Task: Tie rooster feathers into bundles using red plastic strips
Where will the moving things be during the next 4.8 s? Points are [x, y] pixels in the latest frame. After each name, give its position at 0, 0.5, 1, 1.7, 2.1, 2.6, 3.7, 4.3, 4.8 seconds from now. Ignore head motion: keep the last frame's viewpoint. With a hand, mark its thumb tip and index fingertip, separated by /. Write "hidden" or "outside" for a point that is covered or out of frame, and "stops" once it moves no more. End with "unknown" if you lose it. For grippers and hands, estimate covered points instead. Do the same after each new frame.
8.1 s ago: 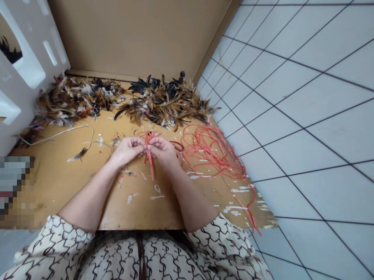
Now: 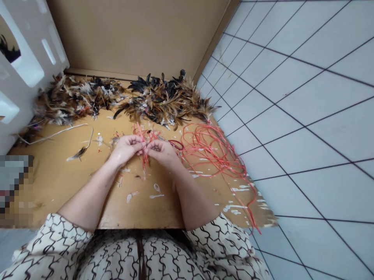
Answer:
red plastic strip: [144, 145] [144, 144] [146, 145] [147, 150] [148, 148] [148, 145] [147, 137] [135, 138] [146, 139]
left hand: [152, 144]/[145, 144] [148, 145]/[145, 143] [148, 145]/[145, 144] [149, 148]/[147, 148] [150, 148]/[147, 147] [147, 149]/[147, 148] [140, 140]/[138, 140] [132, 136]/[132, 137] [141, 138]/[137, 139]
right hand: [144, 150]/[147, 151] [147, 151]/[147, 152] [146, 153]/[147, 153] [147, 144]/[151, 145] [147, 144]/[151, 145] [146, 144]/[150, 146] [158, 135]/[161, 137] [179, 125]/[184, 132] [153, 137]/[157, 139]

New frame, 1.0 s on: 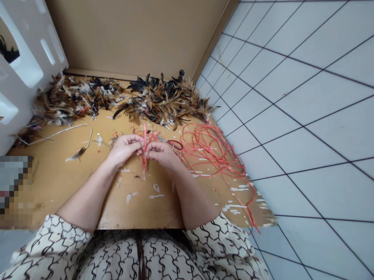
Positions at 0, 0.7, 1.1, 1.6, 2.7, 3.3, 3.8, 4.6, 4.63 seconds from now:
red plastic strip: [145, 145] [146, 150] [148, 148] [148, 146] [146, 137] [134, 138] [145, 139] [149, 141] [149, 141]
left hand: [147, 145]/[145, 144] [148, 148]/[146, 148] [149, 148]/[147, 147] [147, 149]/[146, 149] [139, 140]/[138, 140] [131, 136]/[131, 137] [141, 138]/[136, 139] [149, 148]/[147, 147] [148, 148]/[147, 147]
right hand: [145, 153]/[147, 153] [146, 144]/[151, 145] [147, 144]/[150, 145] [145, 144]/[150, 146] [157, 135]/[161, 137] [178, 125]/[183, 132] [152, 137]/[156, 140] [147, 141]/[149, 144] [147, 141]/[149, 144]

